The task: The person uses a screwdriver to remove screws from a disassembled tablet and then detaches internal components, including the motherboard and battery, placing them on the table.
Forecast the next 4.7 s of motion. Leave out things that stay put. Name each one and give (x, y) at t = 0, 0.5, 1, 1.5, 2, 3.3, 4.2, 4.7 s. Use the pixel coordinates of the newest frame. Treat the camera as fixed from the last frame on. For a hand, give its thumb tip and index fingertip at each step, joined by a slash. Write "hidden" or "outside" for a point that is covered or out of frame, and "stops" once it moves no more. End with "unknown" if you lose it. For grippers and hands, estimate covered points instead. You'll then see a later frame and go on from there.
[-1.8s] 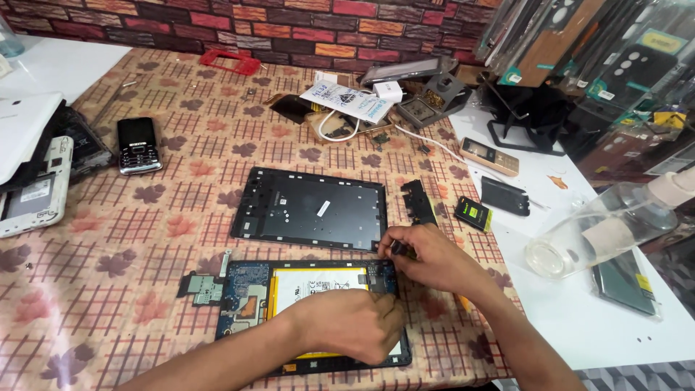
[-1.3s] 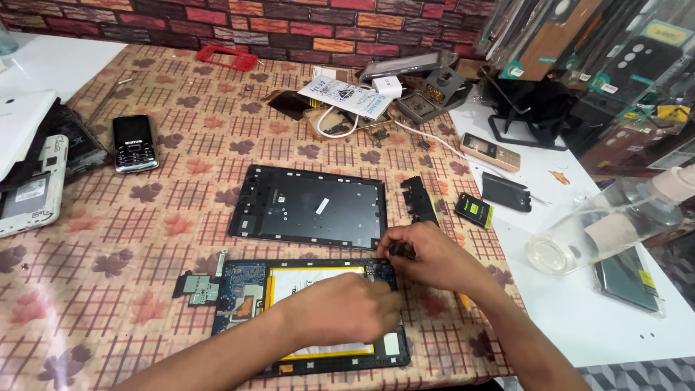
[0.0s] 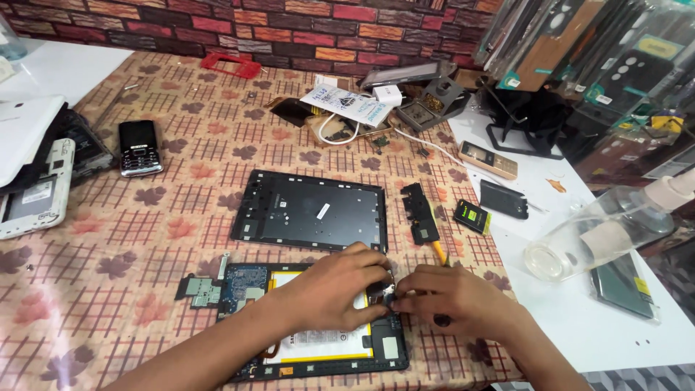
black and green screwdriver: (442, 318) (456, 274) (452, 278) (461, 266) (471, 249) (334, 329) (328, 336) (324, 340)
small narrow circuit board: (389, 295) (388, 300) (389, 299) (389, 293) (407, 306) (412, 282) stops
left hand: (382, 318)/(383, 284) (378, 325)/(384, 281) (379, 324)/(385, 283) (382, 317)/(386, 271) (266, 298)/(278, 266) (268, 319)/(296, 266) (266, 319)/(290, 268) (265, 321)/(291, 269)
right hand: (415, 319)/(399, 307) (417, 318)/(398, 302) (414, 316)/(399, 301) (414, 305)/(403, 289) (418, 304)/(416, 288) (307, 327)/(294, 320) (312, 330)/(296, 318) (293, 345)/(296, 337)

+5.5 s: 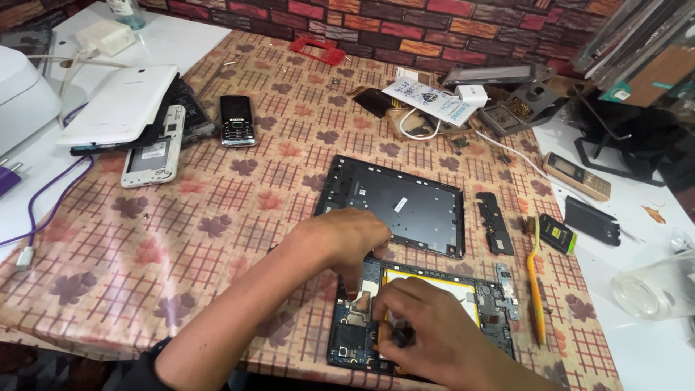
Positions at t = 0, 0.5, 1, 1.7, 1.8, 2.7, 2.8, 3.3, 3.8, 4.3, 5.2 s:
black and green screwdriver: (403, 335) (407, 318) (422, 292) (424, 292) (426, 291) (428, 284) (428, 285) (430, 277) (543, 213) (540, 206) (537, 217)
blue tablet motherboard: (355, 313) (355, 313) (357, 309) (358, 308) (359, 308) (339, 275) (316, 248) (245, 229) (256, 234) (271, 237) (271, 237)
left hand: (346, 295)/(372, 252) (345, 295)/(368, 262) (346, 306)/(377, 255) (365, 258)/(368, 256) (368, 259)/(364, 258) (362, 229)/(373, 229) (341, 201)/(353, 205) (277, 195)/(284, 185) (279, 210)/(285, 185) (300, 203)/(303, 176) (417, 340)/(430, 302)
right hand: (387, 345)/(381, 318) (401, 323)/(390, 314) (418, 295)/(387, 257) (410, 291)/(391, 266) (409, 288)/(393, 267) (413, 286)/(395, 245) (413, 286)/(395, 245) (423, 275)/(400, 243) (507, 209)/(514, 189) (511, 207)/(521, 194) (510, 214)/(521, 178)

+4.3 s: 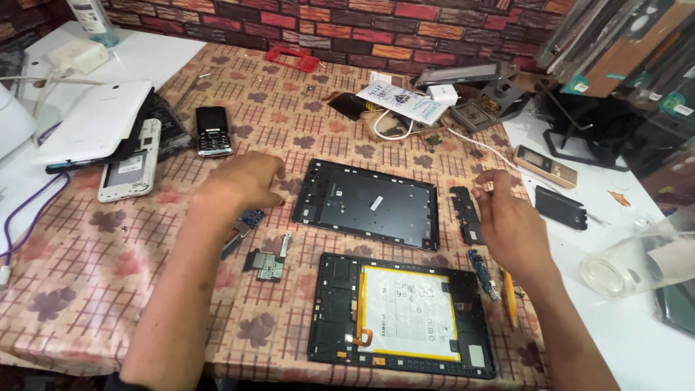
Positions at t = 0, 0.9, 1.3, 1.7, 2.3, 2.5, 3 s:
black and green screwdriver: (488, 189) (493, 200) (493, 227) stops
orange toothbrush: (509, 288) (509, 288) (512, 266) (538, 247) (406, 250) (401, 261) (409, 282)
left hand: (277, 205)/(278, 179) (393, 328)/(405, 291) (383, 325)/(399, 285) (369, 269)/(376, 252) (310, 258)/(322, 244) stops
right hand: (477, 194)/(486, 181) (479, 201)/(487, 166) (503, 224)/(516, 202) (512, 227)/(534, 193) (401, 272)/(367, 243) (394, 274)/(360, 251) (411, 283)/(373, 281)

